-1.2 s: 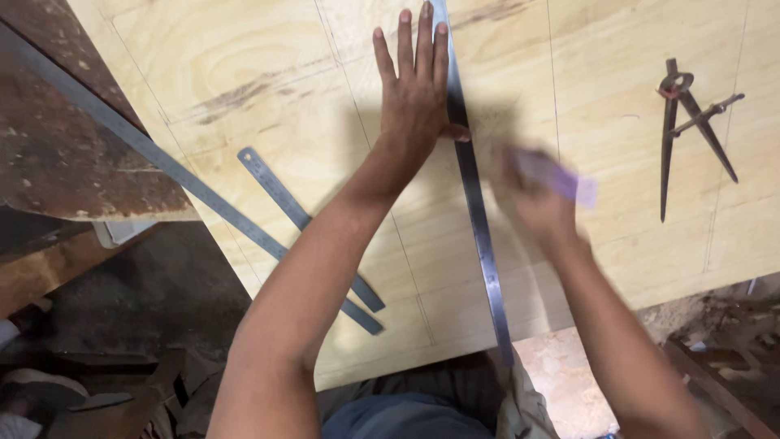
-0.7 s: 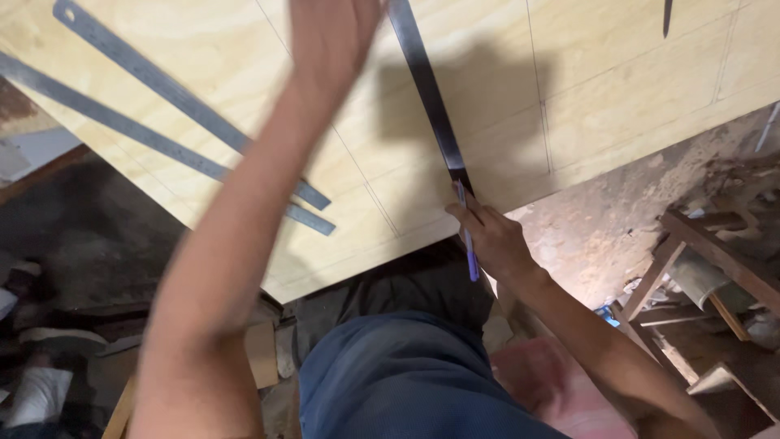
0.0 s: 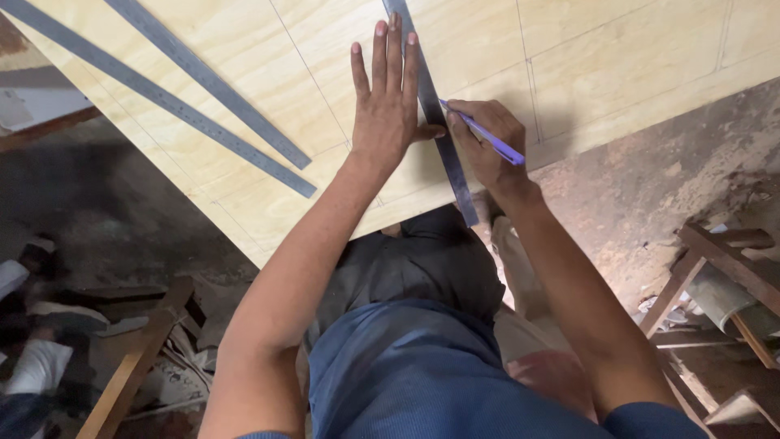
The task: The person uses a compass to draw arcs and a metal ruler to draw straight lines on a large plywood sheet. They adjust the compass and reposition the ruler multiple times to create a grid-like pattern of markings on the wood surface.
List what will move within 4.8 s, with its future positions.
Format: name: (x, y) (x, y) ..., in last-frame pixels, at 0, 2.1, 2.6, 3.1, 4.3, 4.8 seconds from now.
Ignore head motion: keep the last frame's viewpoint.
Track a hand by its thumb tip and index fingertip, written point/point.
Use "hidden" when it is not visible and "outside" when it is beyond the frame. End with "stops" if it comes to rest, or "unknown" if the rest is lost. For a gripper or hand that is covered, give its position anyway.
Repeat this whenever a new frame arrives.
purple ballpoint pen: (483, 133) (513, 191) (483, 124) (513, 107) outside outside
long dark shiny steel ruler: (431, 110) hidden hidden (381, 83) outside outside
right hand: (452, 116)/(453, 103) (471, 177)/(476, 172) (440, 110)/(441, 102) (460, 92)/(464, 90) outside outside

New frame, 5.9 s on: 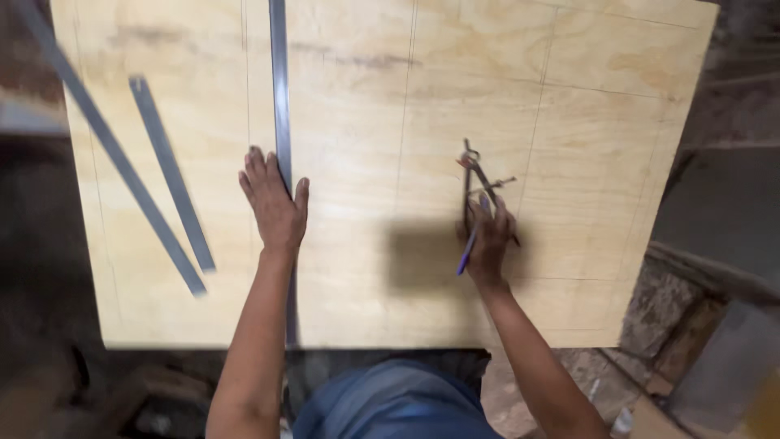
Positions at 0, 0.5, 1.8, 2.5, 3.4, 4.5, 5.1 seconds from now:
purple ballpoint pen: (472, 240) (542, 232) (603, 104) (564, 1) (678, 192) (667, 176) (706, 207)
metal spring compass: (479, 189) (517, 176) (575, 31) outside (658, 211) (657, 206) (721, 217)
long dark shiny steel ruler: (283, 140) (388, 140) outside stops
long grey steel ruler: (112, 149) (112, 149) hidden (433, 4) hidden hidden hidden
short steel ruler: (172, 174) (172, 174) hidden (506, 71) hidden hidden hidden
left hand: (307, 180)/(270, 154) (482, 255)/(449, 232) unknown
right hand: (459, 219)/(474, 202) (520, 233)/(528, 206) (579, 107)/(573, 96) (555, 3)/outside (668, 180)/(672, 169) (654, 173)/(656, 178) (685, 212)/(694, 204)

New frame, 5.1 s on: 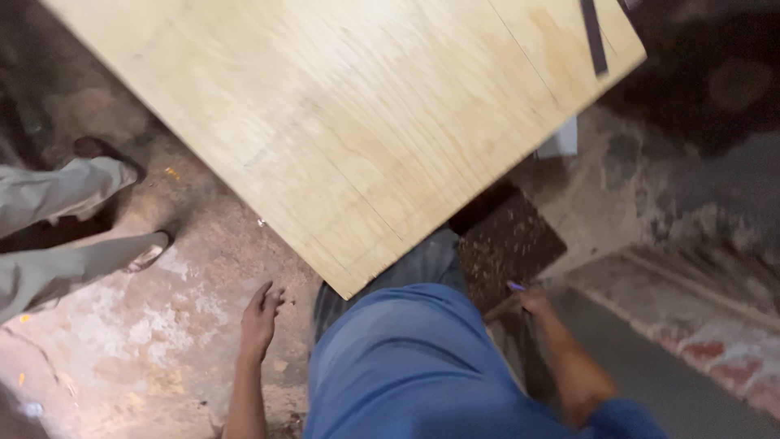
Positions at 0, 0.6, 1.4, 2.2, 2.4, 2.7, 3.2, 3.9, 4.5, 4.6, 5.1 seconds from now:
purple ballpoint pen: (517, 288) (590, 30) (463, 127) (519, 3) stops
metal spring compass: (526, 320) (559, 18) (432, 185) (385, 198) (449, 166) (405, 152) (399, 117) (391, 138) stops
left hand: (273, 294)/(269, 283) (306, 193)/(304, 203) (440, 185)/(451, 168) (408, 188)/(384, 154) (453, 174)/(431, 139) (419, 160)/(412, 134) (405, 129)/(406, 119) (397, 140)/(396, 131) stops
right hand: (494, 269)/(509, 275) (538, 26)/(539, 12) (421, 146)/(399, 115) (497, 258)/(466, 210) (480, 200)/(470, 126) (491, 207)/(467, 162) (439, 159)/(414, 93) (413, 143)/(404, 137) (413, 141)/(404, 138) (414, 140)/(405, 137) (418, 143)/(410, 135)

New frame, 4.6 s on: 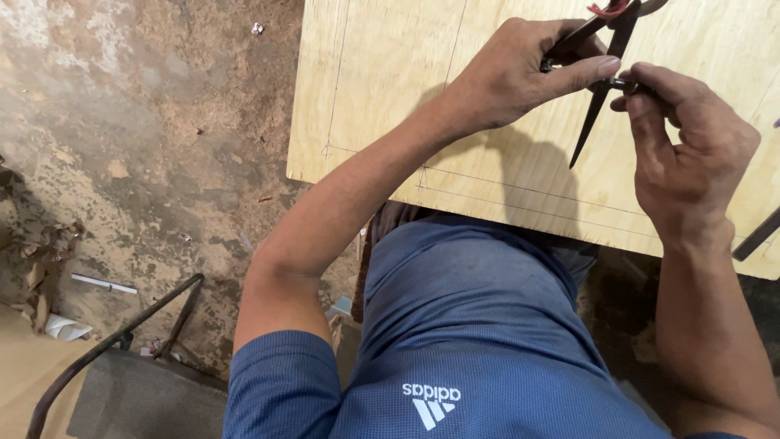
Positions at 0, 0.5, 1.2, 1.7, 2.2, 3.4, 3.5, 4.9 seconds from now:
metal spring compass: (602, 67) (599, 72) (591, 88) (638, 150) (692, 176) (612, 63) (614, 60) (731, 148)
left hand: (608, 74)/(596, 69) (603, 80)/(596, 72) (591, 105)/(598, 90) (587, 212)/(580, 130) (598, 225)/(621, 166) (622, 70)/(599, 74) (621, 72)/(598, 72) (645, 243)/(670, 133)
right hand: (635, 92)/(637, 74) (631, 101)/(637, 81) (662, 113)/(672, 87) (670, 142)/(778, 84) (728, 181)/outside (635, 98)/(645, 80) (634, 96)/(638, 81) (741, 133)/(779, 99)

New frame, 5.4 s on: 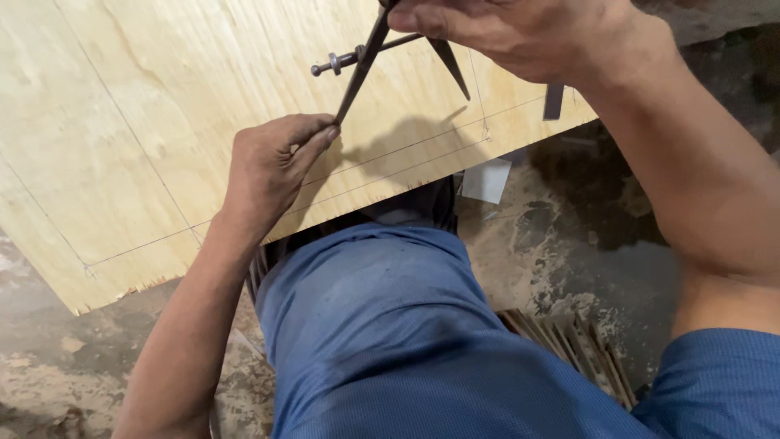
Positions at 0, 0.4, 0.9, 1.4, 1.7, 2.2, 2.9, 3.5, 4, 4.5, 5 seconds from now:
metal spring compass: (400, 43) (404, 41) (222, 93) (231, 64) (223, 63) (231, 59) (236, 57) (215, 48) (213, 67) (253, 101) (398, 47)
left hand: (332, 132)/(331, 120) (340, 133)/(333, 107) (248, 112)/(240, 75) (219, 64)/(225, 52) (195, 70)/(202, 41) (202, 60)/(225, 47) (213, 58)/(232, 50) (213, 74)/(219, 49) (213, 94)/(217, 75) (283, 137)/(255, 98) (335, 137)/(334, 114)

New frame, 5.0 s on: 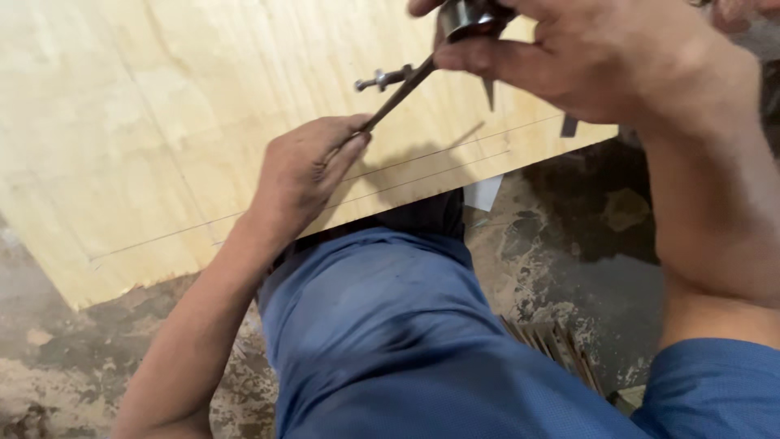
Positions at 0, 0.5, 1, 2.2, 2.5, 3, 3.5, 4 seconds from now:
metal spring compass: (445, 61) (456, 74) (273, 84) (278, 48) (279, 47) (272, 57) (285, 53) (285, 75)
left hand: (368, 143)/(368, 120) (376, 143)/(372, 118) (298, 116)/(284, 73) (273, 75)/(268, 41) (274, 71)/(272, 51) (243, 62)/(270, 51) (248, 57)/(273, 49) (262, 85)/(274, 71)
right hand: (454, 62)/(457, 23) (458, 81)/(457, 43) (289, 88)/(274, 37) (339, 74)/(344, 44) (324, 71)/(333, 39) (314, 60)/(317, 35) (340, 56)/(342, 26) (307, 69)/(327, 43)

